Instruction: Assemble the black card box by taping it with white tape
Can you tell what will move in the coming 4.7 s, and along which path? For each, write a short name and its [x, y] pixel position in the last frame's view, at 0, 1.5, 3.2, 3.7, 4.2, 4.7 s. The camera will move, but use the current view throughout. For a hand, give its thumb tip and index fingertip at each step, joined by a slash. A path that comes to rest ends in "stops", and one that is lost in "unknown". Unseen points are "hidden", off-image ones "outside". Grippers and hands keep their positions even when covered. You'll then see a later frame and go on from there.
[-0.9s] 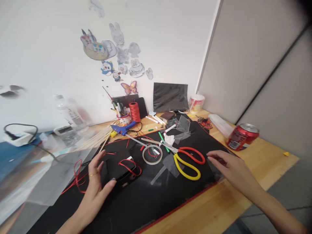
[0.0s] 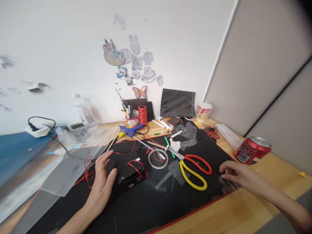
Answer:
white tape roll: [158, 158] [185, 120] [166, 191] [172, 191] [179, 192] [165, 159]
left hand: [114, 167]/[113, 152] [176, 155]/[175, 141] [158, 218]/[151, 196] unknown
right hand: [220, 173]/[220, 173] [195, 128]/[196, 128] [169, 189]/[168, 188] unknown

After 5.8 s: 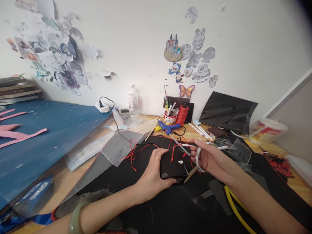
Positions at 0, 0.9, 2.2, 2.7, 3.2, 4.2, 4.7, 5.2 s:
black card box: [173, 165] [176, 173] [174, 168] stops
white tape roll: [199, 159] [231, 199] [225, 210] hidden hidden [209, 219] stops
left hand: [173, 179]/[171, 151] [175, 184]/[176, 155] [175, 181]/[174, 157] [172, 180]/[173, 157] [172, 178]/[174, 163] [172, 180]/[176, 178] [174, 180]/[179, 177] [173, 179]/[182, 173]
right hand: [193, 142]/[190, 141] [192, 178]/[188, 178] [192, 197]/[189, 189] unknown

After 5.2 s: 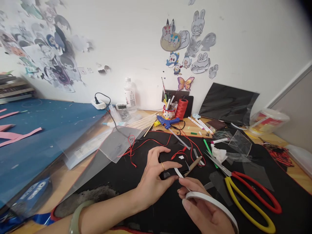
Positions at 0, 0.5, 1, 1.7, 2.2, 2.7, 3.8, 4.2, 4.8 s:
black card box: [174, 163] [174, 163] [173, 164] [176, 159] [177, 161] [178, 158] [175, 158] stops
white tape roll: [212, 211] [211, 212] [202, 204] [201, 200] [202, 196] [216, 190] [218, 204] [211, 194] [209, 189]
left hand: [173, 173]/[182, 167] [172, 171]/[182, 166] [166, 173]/[181, 164] [177, 166]/[175, 145] [175, 169]/[176, 146] [176, 165]/[170, 140] [173, 175]/[168, 152] [172, 175]/[168, 150] [175, 173]/[168, 150]
right hand: [187, 197]/[182, 182] [184, 196]/[179, 183] [180, 189]/[176, 178] [178, 186]/[174, 176] [180, 185]/[180, 180] [190, 176]/[188, 168] [188, 178]/[184, 180] [185, 178]/[182, 180] [183, 175]/[181, 180]

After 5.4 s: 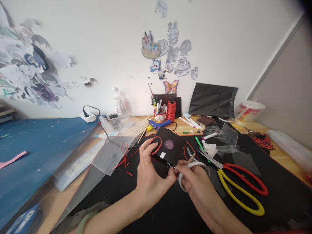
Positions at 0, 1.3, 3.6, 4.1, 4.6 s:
black card box: [167, 151] [159, 178] [164, 191] stops
white tape roll: [194, 177] [184, 147] [166, 149] [166, 149] [163, 150]
red and yellow scissors: [233, 179] [233, 179] [242, 201] [228, 198] [229, 199]
left hand: [166, 164]/[158, 144] [159, 150]/[163, 149] [167, 169]/[171, 165] [168, 170]/[171, 166] [165, 172]/[169, 171]
right hand: [175, 165]/[175, 168] [170, 155]/[163, 160] [238, 212]/[232, 191] [225, 209]/[221, 185] [224, 210]/[219, 187]

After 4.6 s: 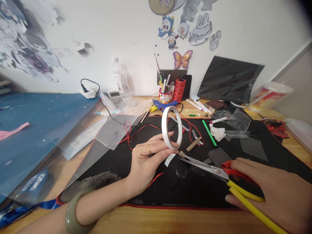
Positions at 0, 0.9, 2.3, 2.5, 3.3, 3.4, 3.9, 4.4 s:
black card box: [172, 169] [172, 169] [172, 169] [172, 169] [173, 169] [174, 169] [195, 157] [222, 132]
white tape roll: [172, 128] [167, 127] [164, 123] [162, 122] [164, 122] [164, 123] [198, 100] [202, 112]
red and yellow scissors: [234, 181] [233, 180] [218, 179] [228, 161] [231, 160] stops
left hand: [173, 151]/[178, 150] [168, 151]/[174, 148] [166, 145]/[171, 142] [166, 142]/[170, 138] [168, 141]/[173, 139] [168, 141]/[173, 139] [197, 108]/[196, 110] [203, 98]/[203, 98]
right hand: [228, 190]/[224, 169] [225, 191]/[228, 179] [209, 189]/[218, 181] [221, 166]/[226, 162] [180, 173]/[174, 155] [178, 175]/[174, 152] [204, 141]/[189, 137] [241, 126]/[219, 118]

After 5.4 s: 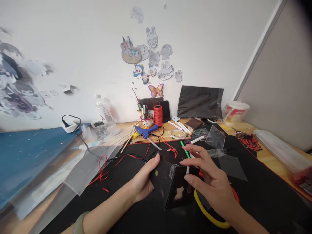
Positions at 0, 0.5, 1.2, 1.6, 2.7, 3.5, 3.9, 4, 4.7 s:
black card box: [170, 181] [170, 173] [169, 167] [167, 162] [174, 176] [172, 175] [171, 177] stops
left hand: [162, 154]/[174, 159] [166, 158]/[164, 142] [162, 166]/[159, 138] [164, 167]/[155, 138] [156, 152]/[173, 165] [170, 162]/[174, 157] [166, 162]/[174, 161] [167, 163]/[174, 161] [169, 163]/[173, 160]
right hand: [185, 174]/[181, 166] [185, 176]/[187, 160] [187, 177]/[190, 168] [192, 176]/[185, 166] [180, 223]/[186, 148] [179, 185]/[181, 154] [179, 186]/[180, 154] stops

